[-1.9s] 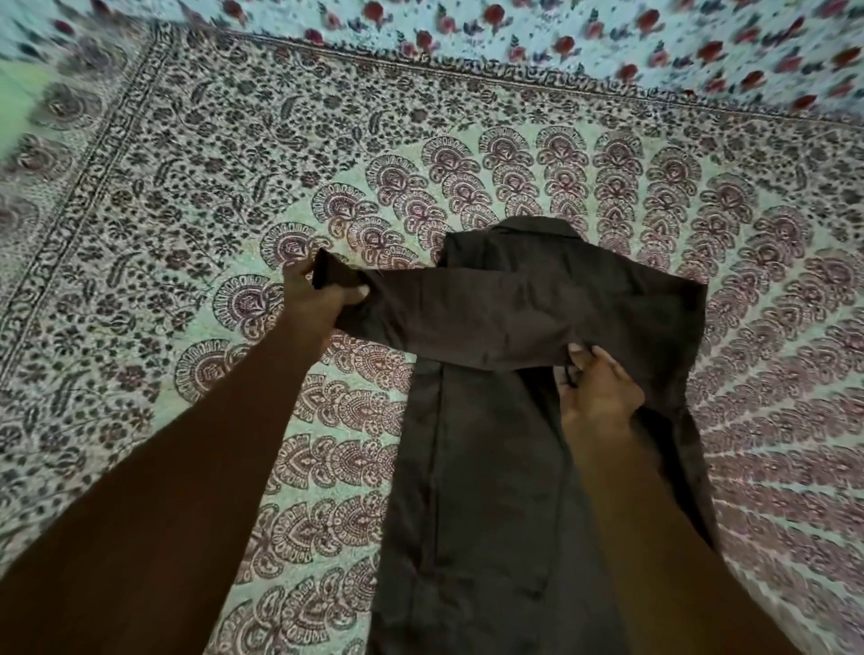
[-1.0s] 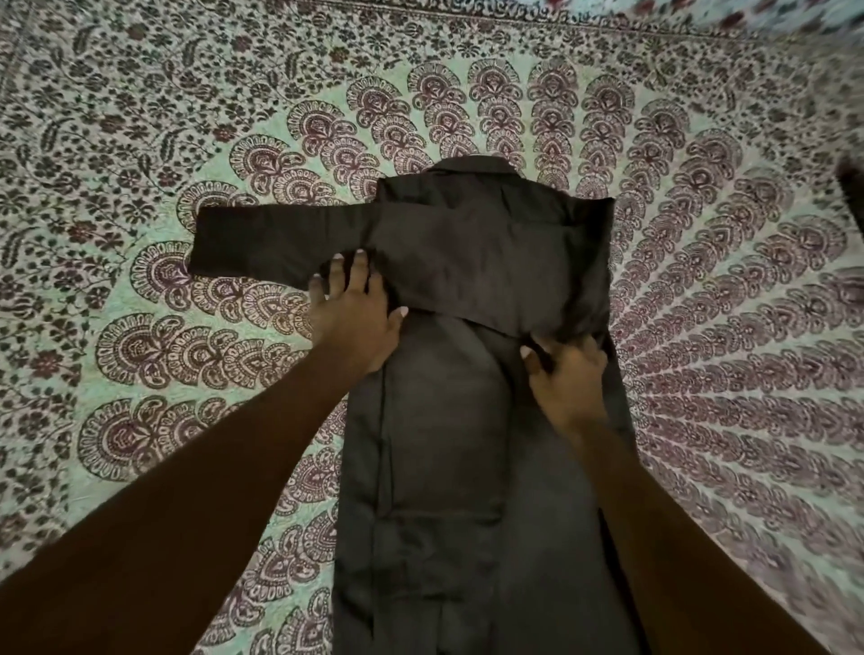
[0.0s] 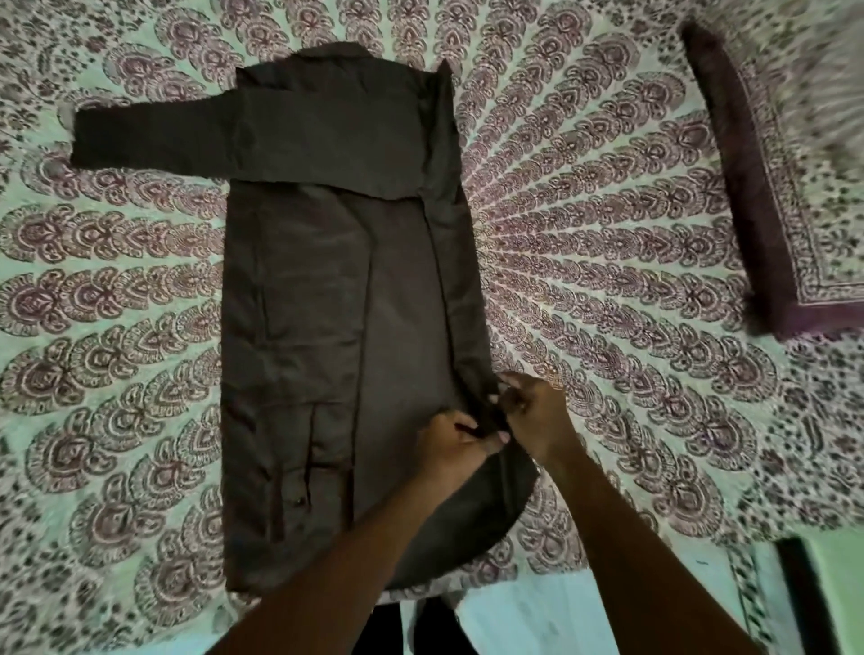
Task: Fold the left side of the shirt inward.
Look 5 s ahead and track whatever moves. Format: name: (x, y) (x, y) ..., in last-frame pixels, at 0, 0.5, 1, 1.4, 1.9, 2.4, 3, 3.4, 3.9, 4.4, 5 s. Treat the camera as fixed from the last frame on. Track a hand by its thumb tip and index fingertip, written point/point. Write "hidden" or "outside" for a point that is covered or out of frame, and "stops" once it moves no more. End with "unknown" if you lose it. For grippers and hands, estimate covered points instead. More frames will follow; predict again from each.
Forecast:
dark brown button-up shirt: (358, 297) (358, 315) (352, 314) (344, 304) (355, 297) (360, 301) (355, 287) (344, 296) stops
left hand: (508, 438)/(480, 436) (477, 442)/(462, 452) (448, 496)/(443, 485) (452, 509)/(439, 448) (458, 517)/(439, 407) (467, 483)/(448, 372) (465, 309)/(440, 254) (462, 313)/(438, 258) stops
right hand: (507, 394)/(493, 379) (479, 534)/(478, 499) (494, 531)/(473, 520) (495, 487)/(483, 480) (471, 392)/(449, 359) (460, 287)/(444, 252) (441, 177)/(437, 164) (414, 124)/(404, 113) (382, 109)/(380, 95) (415, 178)/(404, 137) (406, 111)/(399, 103)

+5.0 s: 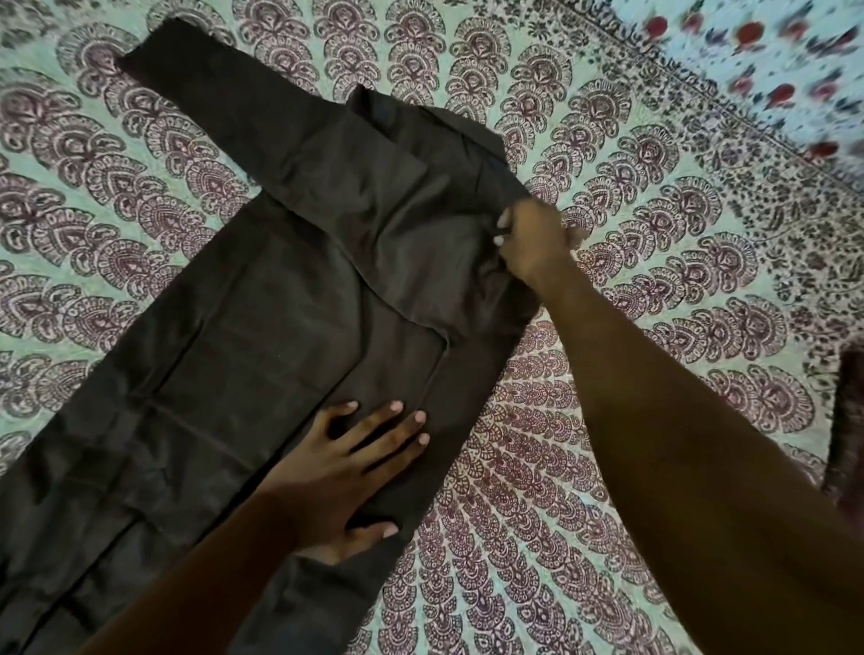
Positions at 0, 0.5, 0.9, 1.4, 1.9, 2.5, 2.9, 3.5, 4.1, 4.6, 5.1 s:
dark brown button-up shirt: (277, 398) (281, 395) (283, 391) (275, 434) (232, 471) (283, 428) (322, 351) (334, 321) (256, 351) (241, 454) (242, 473)
left hand: (390, 526)/(415, 432) (389, 525)/(413, 434) (387, 525)/(412, 433) (306, 636)/(352, 536) outside (244, 387)/(257, 340) (205, 166)/(194, 134) (201, 86)/(177, 82) (199, 439)/(230, 469) (140, 609)/outside outside
right hand: (501, 242)/(498, 230) (476, 296)/(496, 265) (478, 306)/(513, 263) (397, 488)/(427, 437) outside (360, 429)/(382, 398) (376, 249)/(398, 232) (371, 253)/(386, 236) (332, 368)/(350, 367) (356, 555)/(354, 553) outside

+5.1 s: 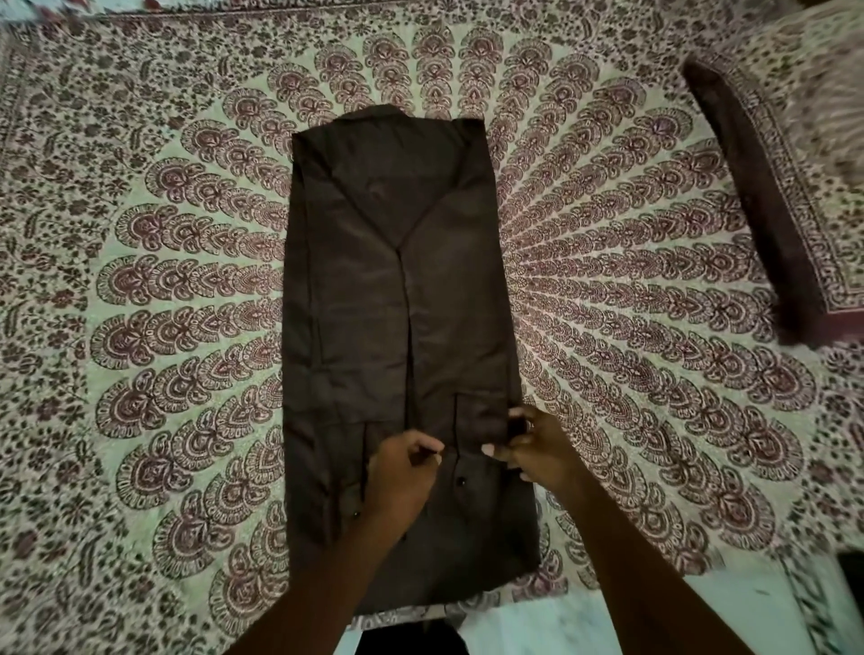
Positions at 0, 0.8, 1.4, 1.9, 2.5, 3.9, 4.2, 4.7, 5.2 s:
dark brown button-up shirt: (402, 344) (398, 344) (399, 340) (397, 300) (399, 280) (394, 279) (394, 288) (394, 307) (395, 326)
left hand: (436, 456)/(443, 451) (438, 459)/(421, 433) (439, 458)/(424, 437) (433, 226)/(417, 212) (411, 236)/(410, 239) (414, 228)/(402, 217) (407, 251)/(401, 245) (409, 270)/(381, 257) (413, 341)/(398, 332)
right hand: (489, 455)/(502, 425) (487, 467)/(500, 445) (483, 415)/(498, 401) (477, 233)/(493, 224) (448, 136)/(462, 136) (443, 149)/(466, 119) (457, 209)/(471, 188) (460, 293)/(483, 281) (469, 386)/(501, 385)

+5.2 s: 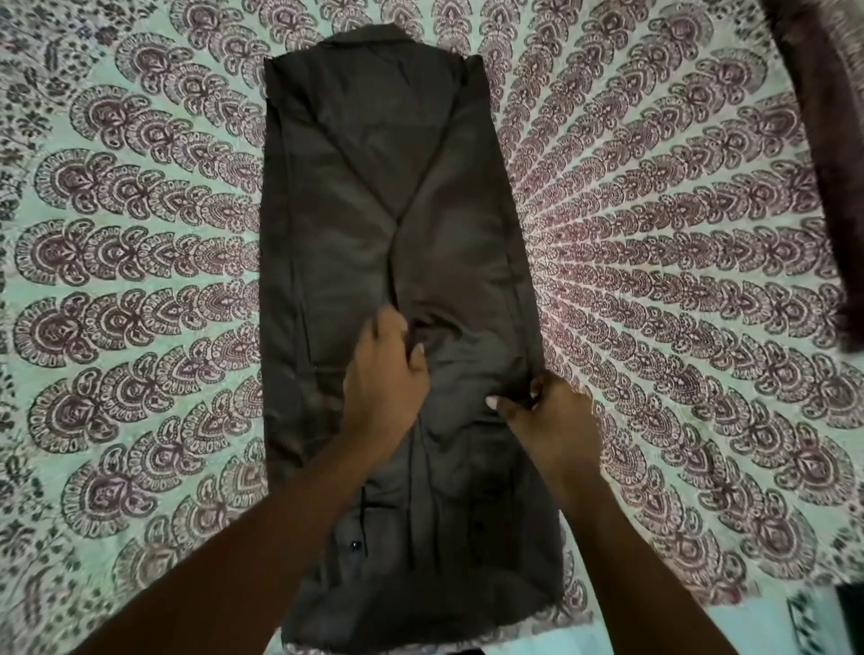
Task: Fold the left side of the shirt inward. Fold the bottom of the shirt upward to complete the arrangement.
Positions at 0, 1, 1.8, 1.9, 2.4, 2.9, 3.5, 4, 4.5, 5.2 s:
dark brown button-up shirt: (402, 324) (407, 348) (404, 359) (400, 356) (388, 319) (393, 239) (392, 226) (395, 228) (368, 100) (379, 99)
left hand: (424, 344)/(406, 334) (444, 530)/(427, 504) (265, 584)/(313, 518) (274, 572)/(319, 518) (292, 449)/(305, 428) (274, 333)/(269, 359) (372, 351)/(354, 286) (299, 430)/(305, 386) (225, 129)/(221, 125) (317, 45)/(287, 10)
right hand: (489, 397)/(526, 395) (507, 509)/(529, 494) (586, 541)/(511, 513) (587, 531)/(509, 512) (530, 452)/(502, 442) (506, 280)/(519, 283) (453, 326)/(466, 268) (516, 407)/(499, 363) (514, 120)/(507, 113) (439, 31)/outside

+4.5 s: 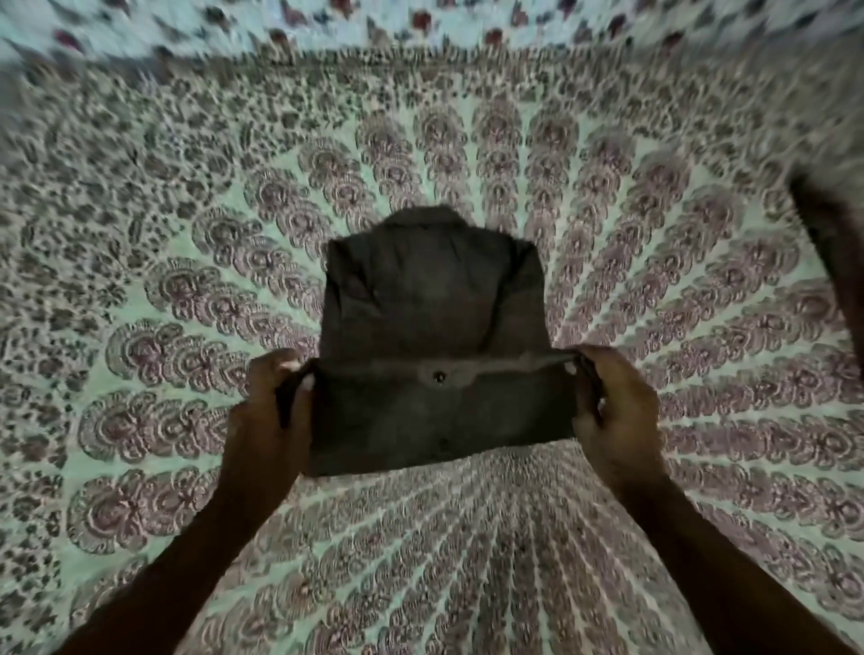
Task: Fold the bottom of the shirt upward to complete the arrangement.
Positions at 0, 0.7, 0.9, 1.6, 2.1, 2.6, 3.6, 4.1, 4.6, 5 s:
dark brown button-up shirt: (439, 344) (435, 294) (435, 302) (433, 298) (437, 298) (411, 293) outside outside outside outside
left hand: (306, 379)/(298, 358) (382, 253)/(357, 219) (408, 321)/(388, 265) (403, 319)/(378, 257) (368, 356)/(349, 352) (348, 376)/(361, 360) outside outside outside outside
right hand: (578, 370)/(567, 352) (493, 234)/(512, 203) (431, 315)/(436, 274) (421, 280)/(435, 228) (364, 266)/(394, 292) (392, 283)/(397, 268) outside outside outside outside

